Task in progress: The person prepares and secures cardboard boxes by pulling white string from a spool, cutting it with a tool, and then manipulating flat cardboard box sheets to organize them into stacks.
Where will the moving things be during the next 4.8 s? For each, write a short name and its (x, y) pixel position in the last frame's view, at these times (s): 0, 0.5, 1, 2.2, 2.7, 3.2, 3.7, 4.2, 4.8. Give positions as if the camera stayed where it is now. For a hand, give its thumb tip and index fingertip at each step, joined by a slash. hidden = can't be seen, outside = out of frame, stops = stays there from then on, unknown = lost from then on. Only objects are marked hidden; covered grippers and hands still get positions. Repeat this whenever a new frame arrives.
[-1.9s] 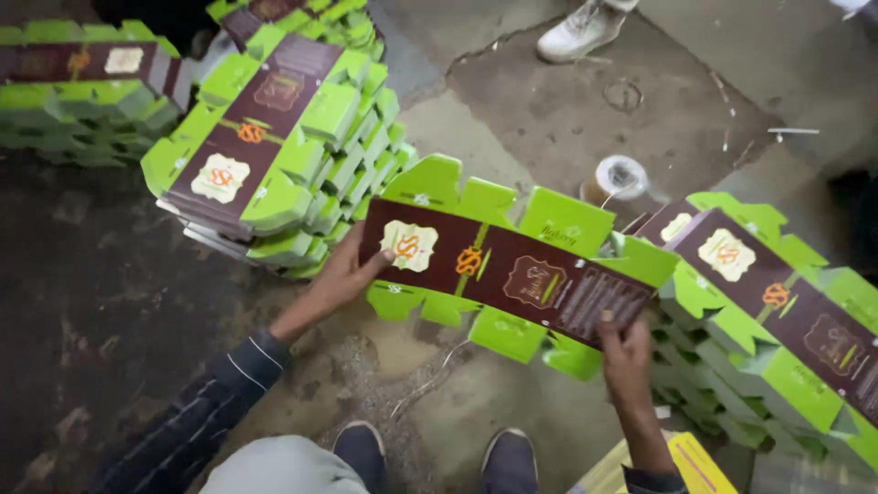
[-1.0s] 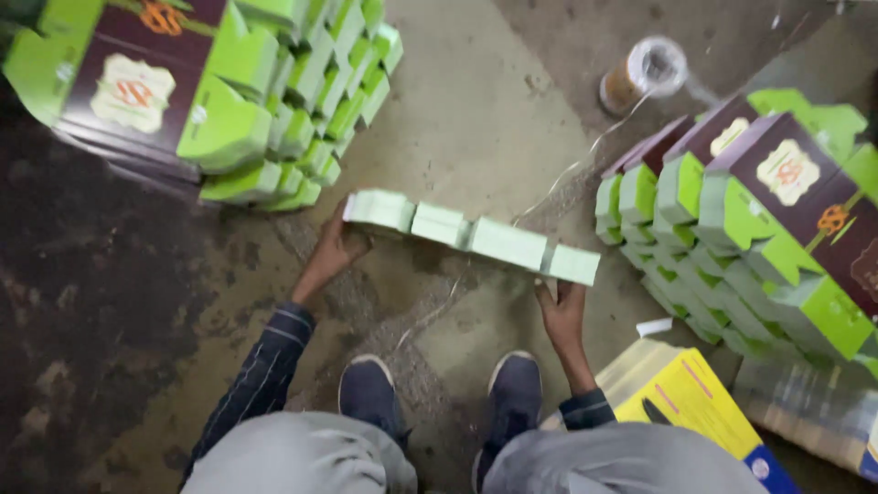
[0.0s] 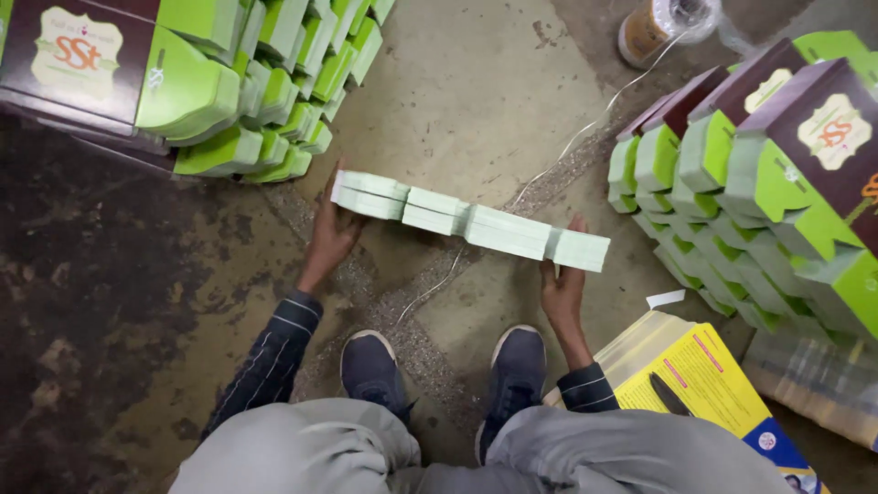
bundle of flat green and brown box sheets: (468, 224) (468, 212) (528, 233) (498, 202) (506, 208) (519, 223) stops
bundle of flat green and brown box sheets: (844, 192) (844, 192) (844, 192) (844, 192) (844, 192) (844, 192) (863, 208) (858, 207) outside
left hand: (374, 214)/(341, 160) (355, 208)/(345, 162) (425, 184)/(417, 146) (433, 130)/(424, 129) (437, 138)/(431, 133) (590, 112)/(583, 33) (827, 131)/(784, 110) (827, 105)/(816, 85) outside/(860, 62)
right hand: (542, 256)/(574, 222) (549, 251)/(559, 231) (601, 307)/(605, 286) (554, 276)/(557, 267) (548, 275)/(554, 262) (819, 374)/(856, 361) outside outside outside

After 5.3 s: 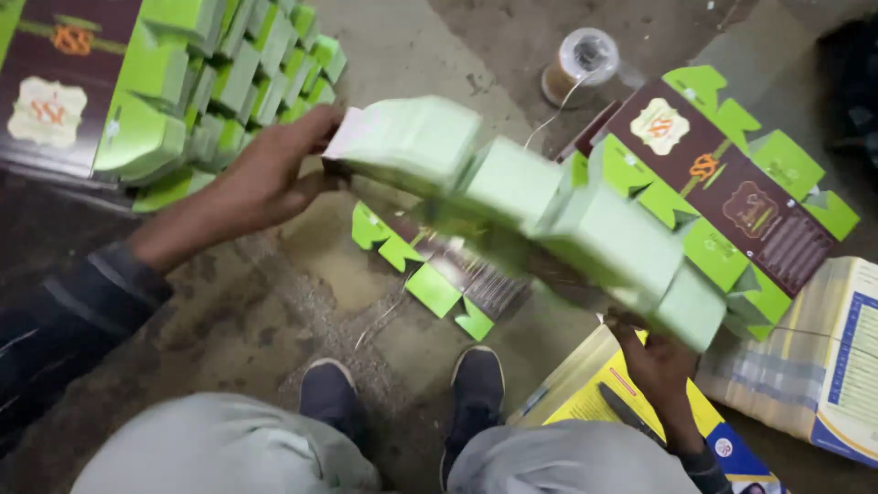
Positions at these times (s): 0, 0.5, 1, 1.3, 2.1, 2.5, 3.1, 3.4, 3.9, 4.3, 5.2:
bundle of flat green and brown box sheets: (528, 220) (437, 242) (427, 235) (427, 239) (433, 245) (436, 241) (462, 225) (440, 239) (443, 246) (449, 242) (471, 201)
left hand: (351, 182)/(365, 128) (338, 177)/(333, 157) (339, 169)/(340, 148) (343, 174)/(347, 156) (343, 178)/(356, 183) (362, 180)/(359, 177) (347, 180)/(352, 141) (347, 193)/(347, 145) (352, 196)/(348, 147) (351, 195)/(350, 148) (367, 159)/(371, 124)
right hand: (614, 322)/(624, 308) (543, 317)/(531, 309) (519, 303)/(508, 296) (513, 307)/(503, 301) (502, 318)/(527, 306) (513, 314)/(535, 294) (511, 295)/(528, 285) (494, 301)/(521, 280) (490, 297)/(522, 274) (497, 300)/(534, 284) (533, 286)/(544, 276)

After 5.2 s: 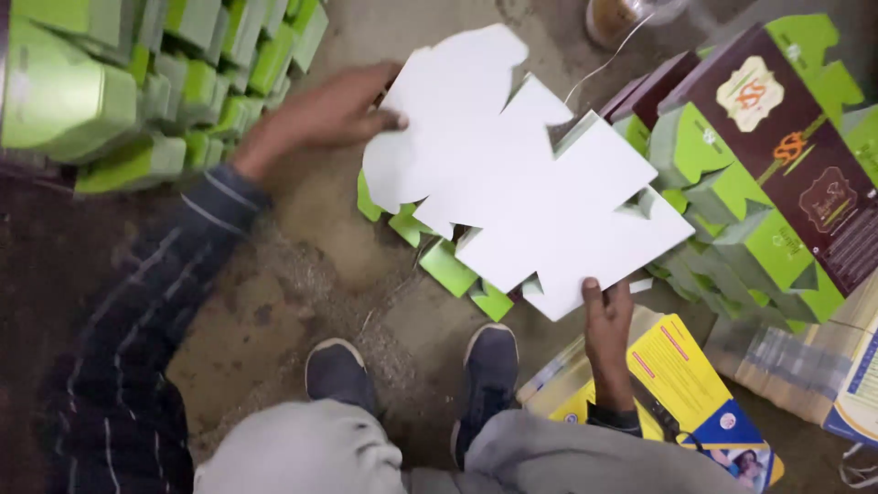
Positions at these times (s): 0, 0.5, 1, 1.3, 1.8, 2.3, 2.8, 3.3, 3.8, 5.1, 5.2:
bundle of flat green and brown box sheets: (519, 178) (471, 208) (470, 209) (469, 207) (469, 208) (467, 202) (464, 208) (458, 199) (439, 212) (446, 233) (448, 230)
left hand: (403, 126)/(407, 78) (404, 126)/(402, 115) (399, 130)/(399, 120) (398, 131)/(399, 118) (395, 129)/(394, 114) (395, 124)/(395, 110) (352, 171)/(334, 143) (362, 181)/(344, 144) (314, 195)/(333, 197) (322, 186)/(352, 183) (321, 189)/(355, 189)
right hand: (586, 283)/(595, 268) (540, 288)/(532, 287) (539, 287)/(532, 283) (537, 284)/(532, 277) (538, 282)/(533, 275) (536, 280)/(528, 273) (541, 280)/(565, 259) (524, 288)/(554, 260) (442, 79)/(447, 85) (428, 76)/(446, 102) (430, 79)/(447, 102)

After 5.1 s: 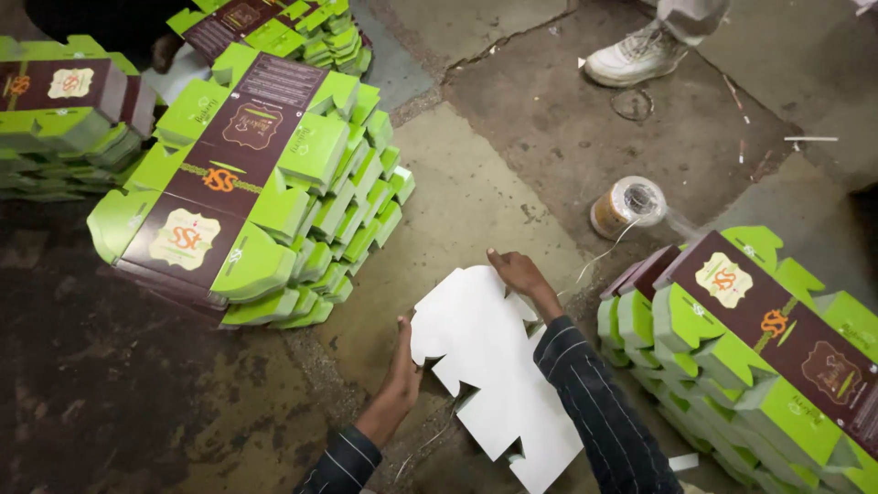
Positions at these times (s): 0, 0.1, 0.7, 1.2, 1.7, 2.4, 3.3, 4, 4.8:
bundle of flat green and brown box sheets: (494, 373) (496, 371) (491, 362) (491, 366) (488, 356) (501, 355) stops
left hand: (399, 321)/(417, 322) (397, 323)/(419, 326) (398, 370)/(409, 370) (419, 354)/(441, 352) (416, 378)/(426, 382) (536, 480)/(531, 484) (534, 481)/(532, 489) (530, 450)/(526, 458) (455, 259)/(438, 280)
right hand: (488, 249)/(499, 267) (490, 251)/(500, 267) (506, 281)/(507, 291) (501, 289)/(514, 308) (529, 289)/(532, 297) (594, 365)/(595, 367) (596, 354)/(595, 372) (577, 350)/(593, 369) (610, 417)/(574, 416)

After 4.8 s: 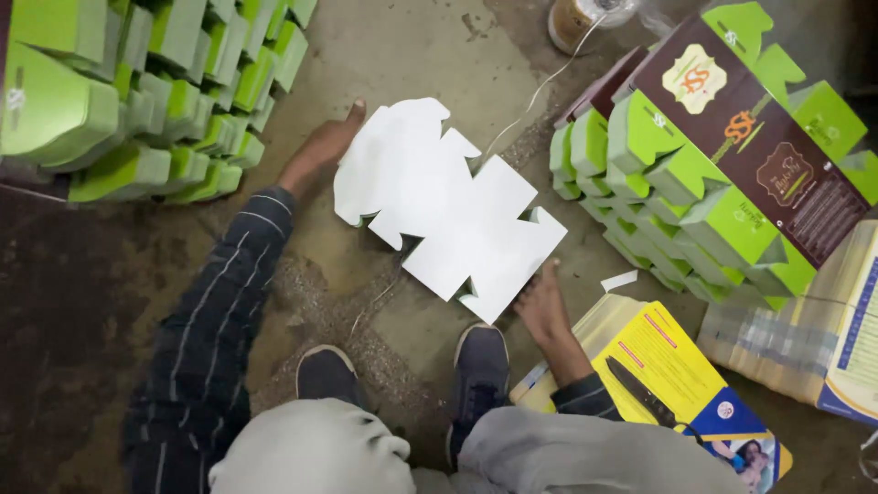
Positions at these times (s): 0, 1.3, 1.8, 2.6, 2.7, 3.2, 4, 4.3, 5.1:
bundle of flat green and brown box sheets: (756, 145) (756, 145) (756, 145) (751, 164) (756, 168) outside (745, 197) (726, 197) (850, 201)
left hand: (365, 103)/(356, 135) (381, 128)/(338, 117) (635, 36)/outside (680, 75)/(648, 95) (691, 71)/(664, 89) (772, 26)/outside (710, 107)/(679, 59) (704, 84)/(653, 93) (799, 123)/(767, 58)
right hand: (557, 261)/(524, 264) (541, 280)/(522, 273) outside (854, 254)/(836, 244) (836, 262)/(821, 255) outside (845, 264)/(803, 256) (821, 267)/(798, 262) outside

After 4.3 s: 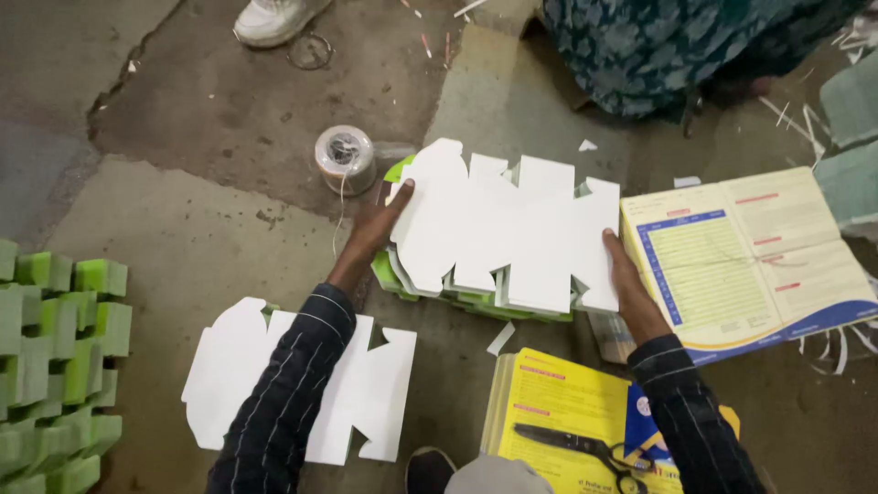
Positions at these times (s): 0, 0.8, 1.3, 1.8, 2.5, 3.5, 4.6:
bundle of flat green and brown box sheets: (505, 231) (551, 206) (533, 208) (527, 193) (531, 193) (529, 202) (539, 191)
left hand: (410, 185)/(401, 196) (450, 197)/(421, 159) (413, 229)/(395, 153) (410, 227)/(382, 146) (420, 229)/(376, 152) (418, 236)/(378, 151) (416, 208)/(380, 143)
right hand: (608, 236)/(602, 235) (652, 228)/(644, 220) (617, 257)/(631, 239) (602, 255)/(606, 233) (604, 249)/(618, 236) (608, 257)/(614, 248) (625, 243)/(646, 213)

